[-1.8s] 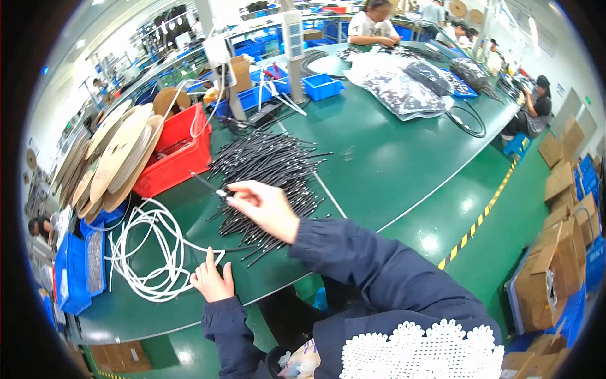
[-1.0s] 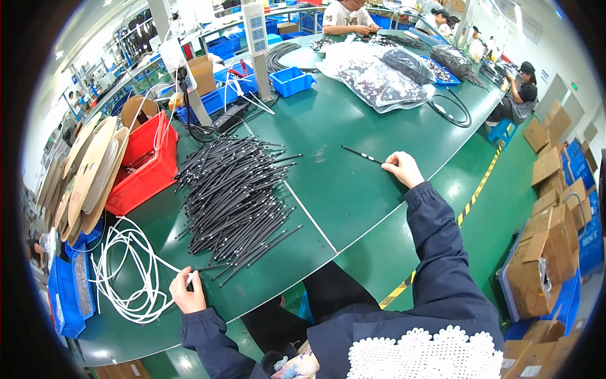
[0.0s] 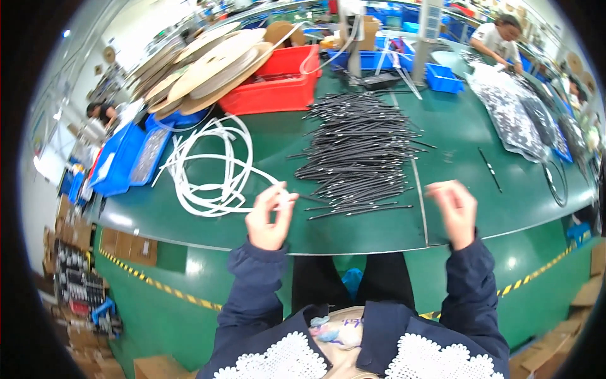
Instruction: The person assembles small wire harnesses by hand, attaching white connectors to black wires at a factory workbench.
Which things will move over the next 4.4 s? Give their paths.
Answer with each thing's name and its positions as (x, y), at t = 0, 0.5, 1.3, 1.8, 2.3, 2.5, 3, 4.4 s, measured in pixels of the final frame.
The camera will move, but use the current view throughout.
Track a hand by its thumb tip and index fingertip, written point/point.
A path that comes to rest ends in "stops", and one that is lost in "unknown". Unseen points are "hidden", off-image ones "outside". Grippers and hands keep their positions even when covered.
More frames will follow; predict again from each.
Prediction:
long white sleeve tubing: (268, 178) (286, 194) (308, 262) (354, 252) (364, 257) (308, 245) (308, 257) (293, 259)
short white tubing piece: hidden hidden hidden hidden hidden hidden (434, 252) (453, 162)
left hand: (288, 202)/(281, 185) (263, 230)/(257, 211) (292, 208)/(310, 196) (341, 262)/(344, 242) (346, 267)/(352, 244) (385, 261)/(390, 253) (402, 273)/(404, 280) (382, 245)/(384, 241)
right hand: (436, 191)/(432, 188) (338, 111)/(313, 101) (325, 317)/(310, 294) (406, 230)/(403, 217) (406, 229)/(401, 225) (399, 244)/(395, 244) (418, 260)/(413, 268) (444, 220)/(449, 213)

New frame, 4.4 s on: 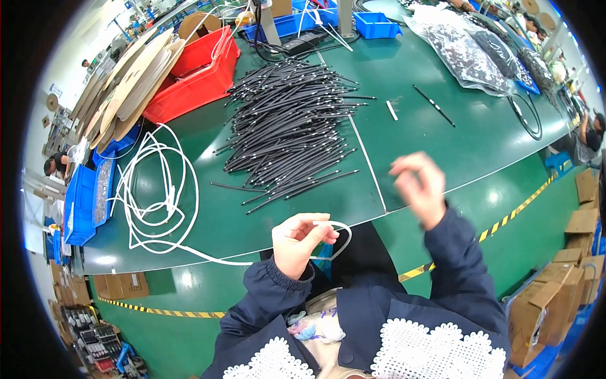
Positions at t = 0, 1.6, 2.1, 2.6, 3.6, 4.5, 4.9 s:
long white sleeve tubing: (232, 263) (292, 153) (320, 182) (380, 252) (308, 244) (423, 210) (417, 219)
left hand: (325, 224)/(327, 219) (177, 225)/(174, 220) (110, 204)/(115, 210) (145, 204)/(136, 186) (88, 237)/(80, 219) (206, 247)/(202, 231) (282, 211)/(277, 197)

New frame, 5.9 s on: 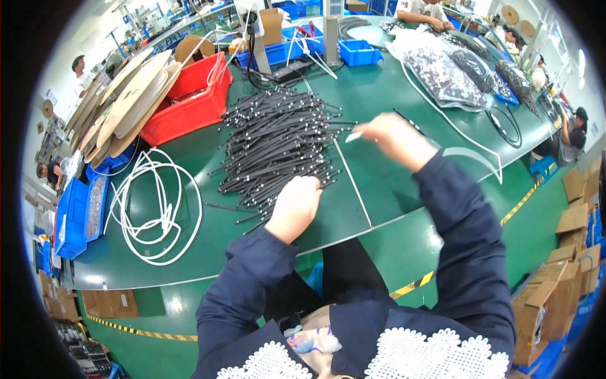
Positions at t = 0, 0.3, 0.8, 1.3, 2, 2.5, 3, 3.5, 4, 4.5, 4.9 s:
long white sleeve tubing: (492, 154) (490, 148) (463, 134) (455, 132) (449, 135) (460, 142) (448, 135) (454, 137) (465, 139) (469, 142) (475, 144)
small bunch of black wires: hidden (285, 157) (293, 176) (293, 185) (274, 201) (298, 214) (302, 198) (307, 217) (297, 218) (306, 211) (310, 210)
left hand: (320, 193)/(318, 188) (276, 167)/(282, 161) (288, 183)/(290, 174) (292, 191)/(291, 180) (284, 206)/(284, 200) (301, 217)/(297, 209) (304, 202)/(303, 195) (305, 211)/(304, 201) (290, 223)/(291, 213) (298, 220)/(300, 209) (302, 214)/(305, 204)
right hand: (371, 138)/(359, 131) (312, 156)/(305, 149) (310, 174)/(307, 172) (309, 187)/(304, 177) (320, 186)/(320, 182) (316, 209)/(317, 201) (325, 190)/(317, 185) (335, 178)/(330, 171) (335, 209)/(334, 197) (336, 197)/(335, 183) (337, 202)/(338, 191)

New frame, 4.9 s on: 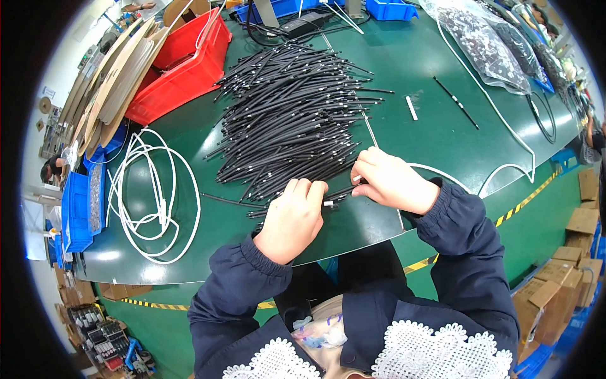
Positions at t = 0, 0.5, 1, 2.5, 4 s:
long white sleeve tubing: (529, 150) (535, 154) (550, 186) (529, 154) (510, 147)
small bunch of black wires: (324, 203) (320, 210) (260, 185) (276, 173) (287, 190)
left hand: (314, 208)/(319, 197) (308, 217)/(311, 209) (279, 198)/(272, 185) (295, 172)/(298, 169) (307, 195)/(323, 183)
right hand: (357, 193)/(360, 179) (354, 196)/(356, 186) (311, 219)/(283, 172) (325, 159)/(321, 152) (337, 172)/(322, 168)

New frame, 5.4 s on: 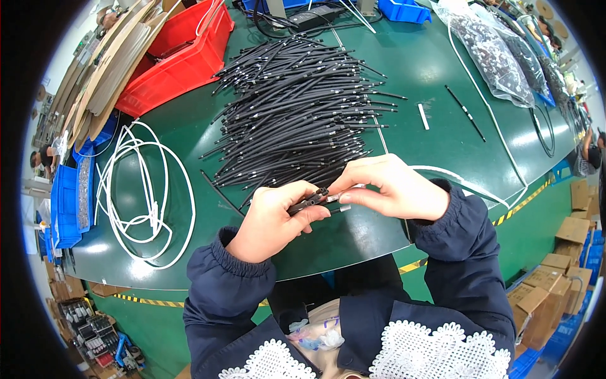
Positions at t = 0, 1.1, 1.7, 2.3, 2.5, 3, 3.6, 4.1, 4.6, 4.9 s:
small bunch of black wires: (307, 202) (287, 213) (294, 210) (292, 209) (294, 208) (301, 207) (307, 207) stops
left hand: (323, 212)/(324, 202) (312, 228)/(316, 220) (321, 215)/(324, 200) (320, 214)/(320, 198) (320, 213)/(322, 199) (324, 208)/(329, 202) (329, 201)/(331, 202) stops
right hand: (345, 202)/(338, 192) (333, 212)/(328, 213) (353, 223)/(345, 204) (354, 219)/(344, 209) (349, 225)/(344, 212) (338, 224)/(339, 212) (332, 221)/(330, 207) (331, 220)/(324, 205) (334, 220)/(329, 205) (336, 215)/(329, 199)

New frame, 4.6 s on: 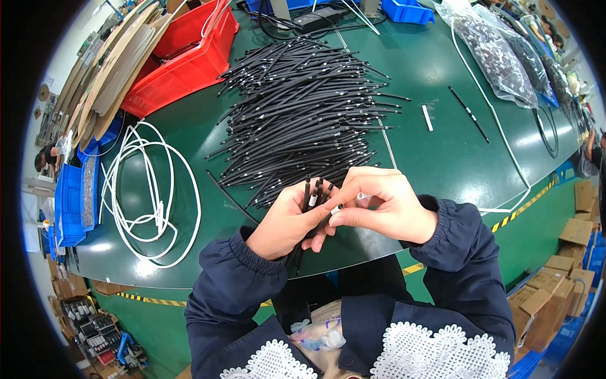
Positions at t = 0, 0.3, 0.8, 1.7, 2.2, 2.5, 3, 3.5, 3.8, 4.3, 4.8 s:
long white sleeve tubing: (526, 183) (524, 184) (521, 183) (510, 177) (513, 179) (512, 180) (512, 179) (518, 181) (520, 183) (522, 183) (525, 185)
small bunch of black wires: (312, 208) (311, 209) (304, 202) (294, 209) (292, 206) (293, 209) (293, 205) (293, 202) (309, 208) (313, 212) (306, 211)
left hand: (334, 200)/(336, 202) (332, 203)/(334, 200) (328, 197)/(328, 192) (330, 208)/(331, 200) (328, 206)/(329, 198) (330, 210)/(331, 200) (332, 205)/(331, 198) (325, 198)/(330, 193) (334, 208)/(344, 207) (343, 220)/(343, 218) (340, 216)/(331, 218)
right hand: (338, 220)/(333, 206) (340, 215)/(333, 200) (342, 211)/(334, 195) (350, 200)/(344, 192) (349, 198)/(346, 191) (350, 200)/(350, 194) (360, 199)/(358, 197) (361, 203)/(360, 197) (345, 208)/(334, 183) (340, 207)/(340, 196) (340, 212)/(340, 202)

